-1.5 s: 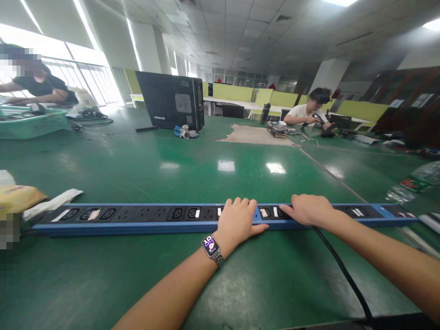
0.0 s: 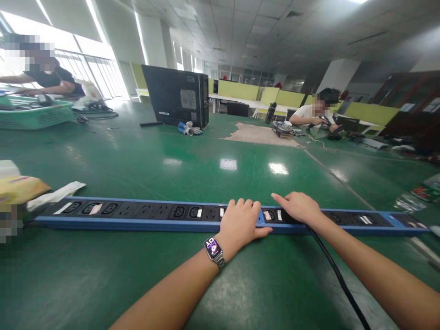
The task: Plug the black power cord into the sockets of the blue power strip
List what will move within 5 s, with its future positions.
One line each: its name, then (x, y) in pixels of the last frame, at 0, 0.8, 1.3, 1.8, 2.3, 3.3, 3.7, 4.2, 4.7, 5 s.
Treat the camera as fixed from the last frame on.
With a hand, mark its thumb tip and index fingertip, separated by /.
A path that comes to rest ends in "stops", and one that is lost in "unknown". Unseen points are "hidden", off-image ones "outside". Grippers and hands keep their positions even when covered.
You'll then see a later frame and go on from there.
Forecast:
black power cord: (335, 269) (328, 256) (336, 256) (358, 248) (293, 253) (275, 259) (272, 264) (273, 267) (190, 276) (186, 279)
left hand: (271, 231)/(256, 214) (271, 232)/(256, 214) (271, 232)/(256, 214) (271, 232)/(256, 215) (255, 226)/(247, 209) (258, 228)/(262, 210) (257, 225)/(259, 213) (259, 219)/(264, 210) (213, 203)/(212, 193) (213, 213)/(214, 202)
right hand: (273, 194)/(283, 211) (290, 216)/(294, 209) (295, 208)/(295, 208) (320, 199)/(311, 199) (255, 201)/(253, 207) (259, 230)/(260, 210) (263, 231)/(258, 214) (262, 227)/(265, 208) (257, 229)/(265, 207) unknown

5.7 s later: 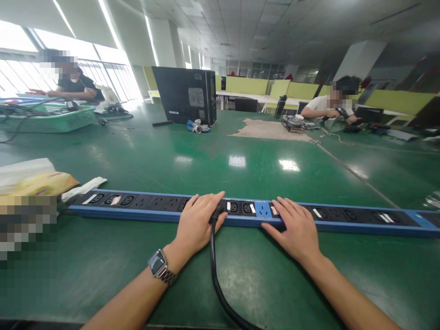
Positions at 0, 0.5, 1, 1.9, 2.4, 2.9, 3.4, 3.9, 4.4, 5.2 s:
black power cord: (214, 273) (186, 260) (95, 283) (106, 285) (104, 284) (83, 277) (197, 267) (213, 268) (211, 272) (262, 265)
left hand: (223, 214)/(224, 195) (183, 184)/(175, 170) (135, 201)/(134, 189) (142, 207)/(144, 194) (142, 207)/(143, 194) (161, 179)/(156, 165) (216, 205)/(217, 192) (221, 212)/(225, 200) (221, 213)/(223, 200) (258, 206)/(261, 193)

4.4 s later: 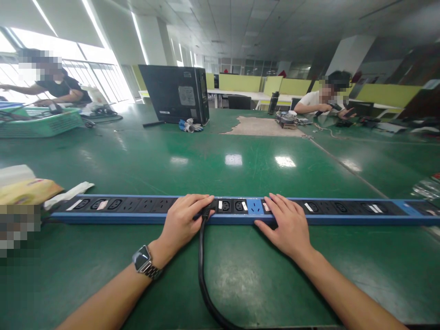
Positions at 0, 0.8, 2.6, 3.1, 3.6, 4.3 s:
black power cord: (201, 273) (253, 264) (290, 267) (279, 268) (277, 270) (361, 267)
left hand: (213, 212)/(215, 200) (250, 204)/(252, 191) (256, 211)/(263, 200) (257, 220)/(251, 194) stops

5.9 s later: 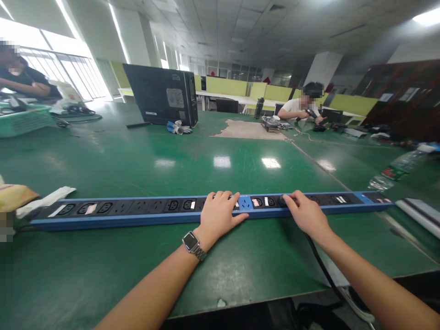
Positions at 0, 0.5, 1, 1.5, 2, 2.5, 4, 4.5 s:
black power cord: (318, 257) (328, 243) (379, 246) (375, 249) (422, 249) (421, 242) hidden (380, 241)
right hand: (286, 195)/(289, 200) (301, 175)/(302, 175) (326, 194)/(332, 198) (331, 190)/(338, 193) (362, 191)/(363, 193) (359, 192)/(361, 194) unknown

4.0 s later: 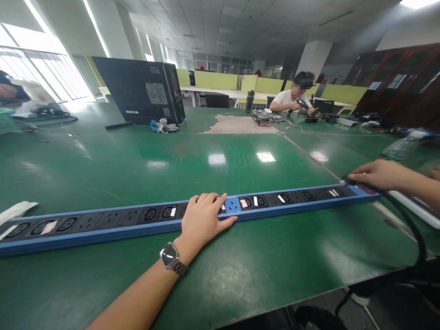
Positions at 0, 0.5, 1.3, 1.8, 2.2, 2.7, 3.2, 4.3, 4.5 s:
black power cord: hidden (376, 236) (316, 241) (312, 243) (272, 251) (258, 258) (258, 255) (157, 288) (156, 286)
left hand: (235, 217)/(228, 196) (236, 217)/(228, 197) (237, 218)/(228, 196) (237, 218)/(228, 197) (237, 219)/(228, 196) (237, 219)/(229, 196) (235, 215)/(232, 194) (182, 210)/(185, 196) (185, 212)/(189, 197)

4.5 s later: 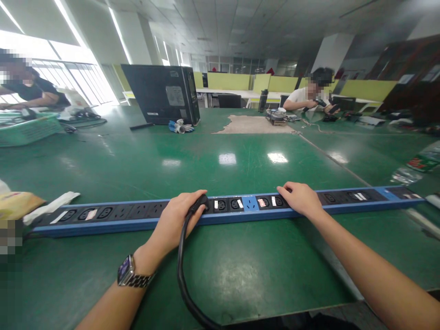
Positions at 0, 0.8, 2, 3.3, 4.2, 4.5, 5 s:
black power cord: (181, 273) (180, 271) (273, 259) (358, 246) (340, 251) (340, 252) (421, 241)
left hand: (204, 207)/(207, 193) (205, 207)/(207, 194) (251, 202)/(256, 190) (253, 218)/(245, 193) stops
right hand: (279, 187)/(283, 195) (279, 187)/(283, 195) (278, 187)/(283, 195) (300, 192)/(293, 188) (292, 197)/(288, 190) (294, 198)/(291, 192) (351, 183)/(346, 181)

